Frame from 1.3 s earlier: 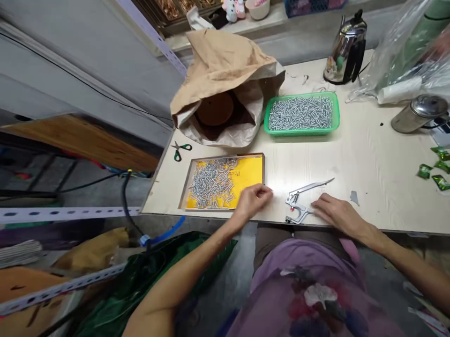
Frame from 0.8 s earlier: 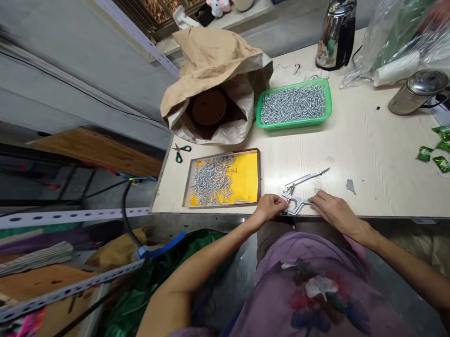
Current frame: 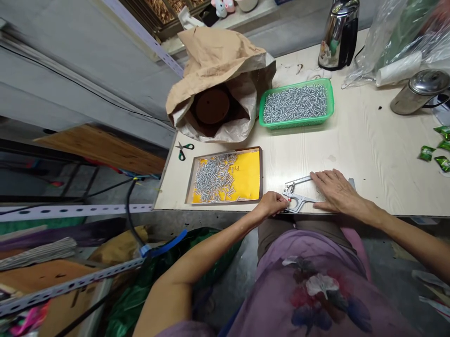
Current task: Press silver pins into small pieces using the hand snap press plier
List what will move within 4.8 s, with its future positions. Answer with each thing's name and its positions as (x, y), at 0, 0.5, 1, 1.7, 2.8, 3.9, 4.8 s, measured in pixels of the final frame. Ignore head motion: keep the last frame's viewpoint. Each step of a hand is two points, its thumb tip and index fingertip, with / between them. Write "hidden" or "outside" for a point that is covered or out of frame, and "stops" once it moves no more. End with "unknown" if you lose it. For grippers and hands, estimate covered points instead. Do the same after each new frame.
silver hand snap press plier: (297, 197) (307, 198) (312, 196) (293, 184) (298, 185) (286, 191) (286, 191)
small silver pin: (290, 200) hidden hidden hidden (255, 121) hidden hidden
small silver pin: hidden hidden hidden hidden hidden (246, 167) (240, 186)
left hand: (290, 203)/(285, 208) (309, 202)/(313, 188) (310, 199)/(310, 196) (318, 201)/(323, 194) (249, 123)/(249, 123) (247, 166)/(245, 169) (244, 185)/(240, 186)
right hand: (311, 201)/(306, 174) (314, 200)/(307, 177) (317, 197)/(317, 201) (320, 159)/(320, 162) (316, 188)/(314, 190) (266, 175)/(267, 173) (251, 173)/(248, 172)

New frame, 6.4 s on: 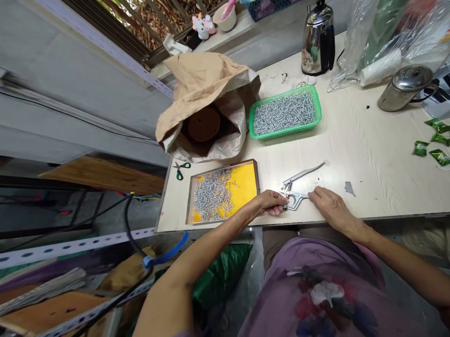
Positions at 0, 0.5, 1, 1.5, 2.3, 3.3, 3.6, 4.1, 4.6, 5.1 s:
silver hand snap press plier: (295, 193) (295, 193) (295, 193) (296, 193) (296, 193) (309, 194) (310, 192) (290, 191) (286, 202) (284, 197)
small silver pin: (287, 198) (286, 200) (288, 198) (287, 198) (287, 199) hidden hidden hidden hidden (259, 166)
left hand: (293, 202)/(286, 205) (289, 201)/(284, 206) (287, 202)/(284, 204) (285, 201)/(284, 204) (286, 201)/(285, 206) (309, 197)/(310, 180) (310, 198)/(308, 191) (313, 204)/(316, 191) (329, 218)/(325, 198) (314, 212)/(316, 200)
right hand: (318, 197)/(312, 202) (317, 197)/(311, 201) (317, 197)/(311, 201) (317, 197)/(310, 201) (312, 200)/(303, 171) (316, 197)/(309, 177) (315, 195)/(315, 193) (315, 191)/(313, 181) (292, 199)/(290, 199) (261, 166)/(260, 170)

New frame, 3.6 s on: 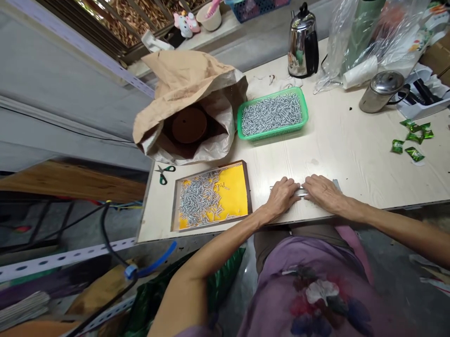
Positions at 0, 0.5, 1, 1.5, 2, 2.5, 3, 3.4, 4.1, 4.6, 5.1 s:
silver hand snap press plier: (300, 191) (280, 191) (276, 201) (274, 196) (273, 203) (282, 198) (285, 192) (285, 192) (285, 193) (285, 193) (298, 192)
small silver pin: hidden hidden hidden hidden hidden (256, 193) (279, 201) (280, 203) (280, 203) (277, 197) hidden
left hand: (300, 196)/(298, 189) (303, 202)/(306, 189) (318, 215)/(314, 196) (304, 210)/(306, 198) (226, 190)/(231, 189) (251, 194)/(253, 196) (279, 202)/(276, 207) (283, 202)/(277, 210) (282, 203)/(276, 211) (276, 194)/(275, 197) (302, 195)/(297, 177)
right hand: (305, 193)/(305, 191) (305, 190)/(302, 180) (282, 199)/(281, 199) (249, 166)/(248, 170) (268, 163)/(262, 153) (300, 200)/(300, 202) (307, 191)/(304, 197) (307, 191)/(304, 198) (303, 195)/(294, 171) (303, 191)/(301, 179) (305, 194)/(302, 179)

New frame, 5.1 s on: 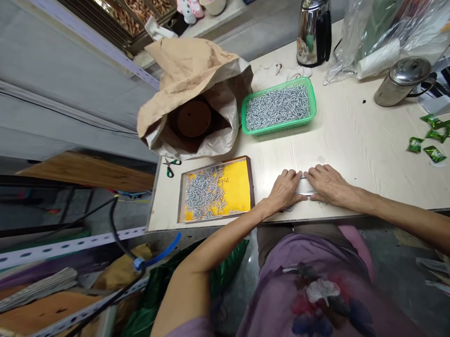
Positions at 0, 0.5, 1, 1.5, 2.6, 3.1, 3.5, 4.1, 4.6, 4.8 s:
silver hand snap press plier: (302, 191) (304, 192) (302, 195) (287, 195) stops
small silver pin: hidden hidden hidden hidden hidden hidden (259, 187) (280, 203) stops
left hand: (307, 194)/(303, 175) (307, 195)/(302, 192) (303, 194)/(297, 178) (281, 203)/(279, 206) (220, 160)/(224, 164) (221, 165)/(225, 166) (252, 185)/(255, 187) (280, 203)/(278, 209) stops
right hand: (310, 192)/(307, 178) (309, 189)/(310, 193) (308, 191)/(300, 180) (308, 194)/(308, 198) stops

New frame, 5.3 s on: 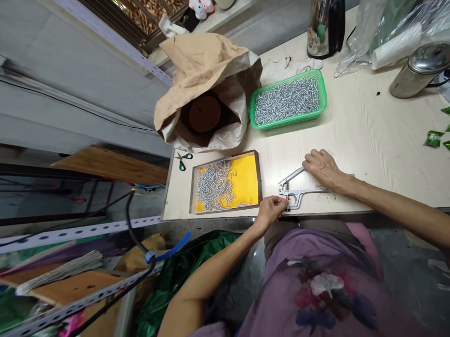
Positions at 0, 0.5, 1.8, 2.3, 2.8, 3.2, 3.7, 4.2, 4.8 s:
silver hand snap press plier: (293, 191) (294, 193) (313, 193) (311, 184) (290, 189) (292, 191) stops
small silver pin: (288, 199) (289, 202) hidden hidden hidden hidden (253, 163) hidden hidden
left hand: (287, 201)/(286, 206) (289, 204)/(288, 209) (311, 196)/(314, 177) (310, 186)/(311, 182) (331, 213)/(327, 191) (314, 194)/(317, 180) (315, 205)/(327, 196) (228, 165)/(229, 164) (228, 174)/(233, 173)
right hand: (308, 163)/(306, 170) (307, 166)/(306, 171) (315, 195)/(310, 179) (315, 182)/(316, 183) (314, 159)/(314, 161) unknown

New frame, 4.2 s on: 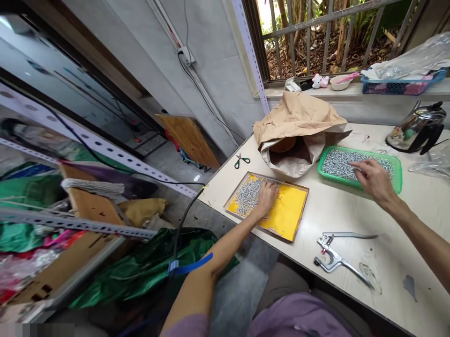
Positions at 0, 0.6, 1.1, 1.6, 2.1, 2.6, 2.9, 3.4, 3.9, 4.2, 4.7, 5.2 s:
silver hand snap press plier: (333, 253) (333, 253) (333, 253) (333, 253) (333, 253) (333, 253) (329, 252) (328, 251) (327, 249) (325, 249) (325, 250) (343, 258)
small silver pin: hidden hidden hidden (283, 203) (280, 203) (284, 211) (318, 247) (322, 252) (320, 255) (320, 254) (319, 255) hidden
left hand: (277, 189)/(277, 188) (275, 196)/(277, 198) (276, 204)/(274, 205) (284, 201)/(281, 202) (280, 201)/(278, 204) (286, 210)/(285, 208) (318, 248)/(316, 249) (323, 255)/(314, 258) (326, 260)/(312, 260) (327, 259)/(314, 260) (323, 255)/(313, 258) (343, 264)/(354, 245)
right hand: (353, 169)/(344, 165) (363, 221)/(351, 214) (355, 233)/(342, 227) (280, 202)/(277, 209) (273, 203)/(282, 208) (288, 210)/(287, 205) (338, 245)/(330, 238) (358, 273)/(353, 277) (356, 270)/(352, 269) (343, 267)/(344, 230) (346, 261)/(343, 240) (353, 269)/(354, 242)

